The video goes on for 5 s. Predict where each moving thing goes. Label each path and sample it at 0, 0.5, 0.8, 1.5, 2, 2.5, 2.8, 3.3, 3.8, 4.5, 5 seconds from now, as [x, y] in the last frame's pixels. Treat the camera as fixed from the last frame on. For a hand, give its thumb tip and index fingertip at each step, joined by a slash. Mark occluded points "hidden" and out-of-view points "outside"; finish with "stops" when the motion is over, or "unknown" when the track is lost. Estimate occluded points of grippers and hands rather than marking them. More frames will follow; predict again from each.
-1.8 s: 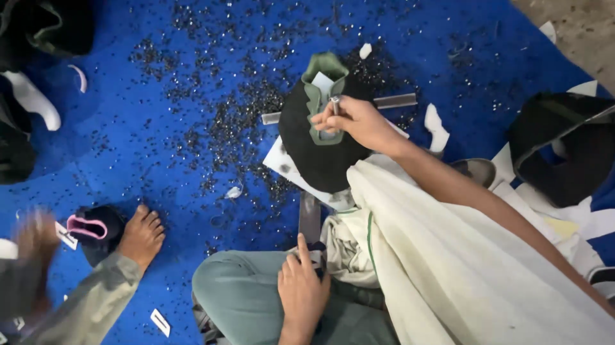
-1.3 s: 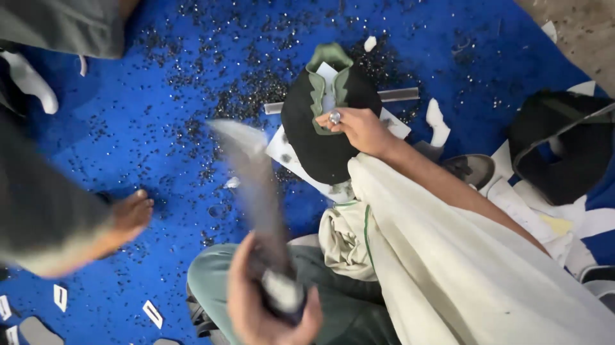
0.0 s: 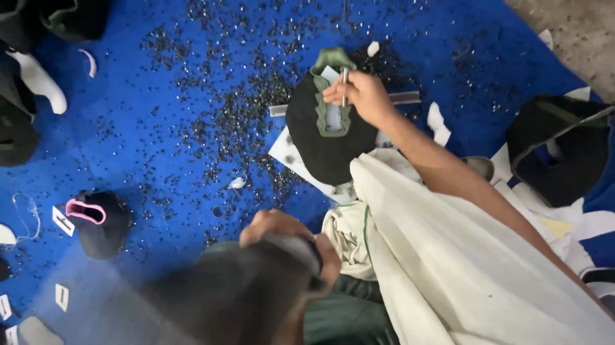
flat metal bar with cloth-wrapped handle: [216, 292] [300, 192] [233, 309] [262, 292] [295, 187] [291, 195] [315, 218] [284, 200] [299, 174] [281, 177] [297, 162]
thin metal hole punch: [345, 87] [355, 67] [348, 78] [347, 66] [353, 72] [324, 100] [347, 94] [321, 101] [326, 108] [327, 81] [330, 68]
left hand: [325, 218]/[304, 208] [322, 221]/[303, 217] [316, 254]/[280, 251] [318, 214]/[280, 202] [322, 214]/[300, 204] [328, 205]/[330, 201] [330, 229]/[331, 228] [319, 234]/[297, 230] [318, 206]/[299, 202] [313, 208]/[292, 205] [320, 198]/[299, 190]
right hand: [340, 85]/[336, 88] [358, 55]/[349, 65] [343, 72]/[338, 78] [340, 69]/[336, 73] [352, 69]/[346, 75] [321, 104]/[318, 108] [340, 93]/[335, 95] [316, 109]/[313, 111] [319, 112]/[310, 109] [318, 85]/[313, 89] [322, 72]/[317, 79]

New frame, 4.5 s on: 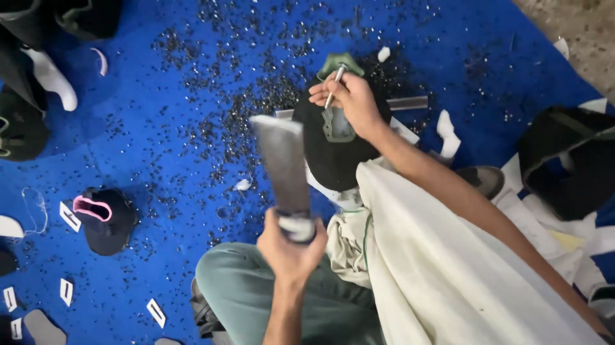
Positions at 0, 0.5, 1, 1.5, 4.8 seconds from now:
black shoe upper with green trim: [568, 161] [568, 161] [568, 161] [568, 161] [321, 131]
flat metal bar with cloth-wrapped handle: [287, 187] [304, 171] [308, 168] [315, 141] hidden
thin metal hole punch: [334, 86] [339, 73] [335, 76] hidden [542, 134]
left hand: [318, 217]/[297, 214] [325, 206]/[304, 197] [326, 197]/[306, 188] [324, 187]/[301, 173] [308, 163]/[303, 154]
right hand: [325, 90]/[320, 94] [330, 78]/[324, 84] [329, 80]/[322, 79] [332, 88]/[323, 81] [458, 137]/[445, 125]

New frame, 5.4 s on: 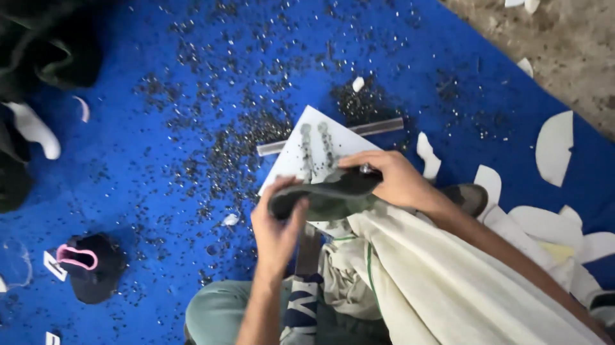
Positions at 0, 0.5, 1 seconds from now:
black shoe upper with green trim: [325, 196] [321, 179] [316, 168]
left hand: [300, 197]/[290, 181] [303, 219]/[317, 200] [318, 231]/[319, 198]
right hand: [351, 187]/[344, 162] [359, 177]/[335, 167] [505, 214]/[481, 199]

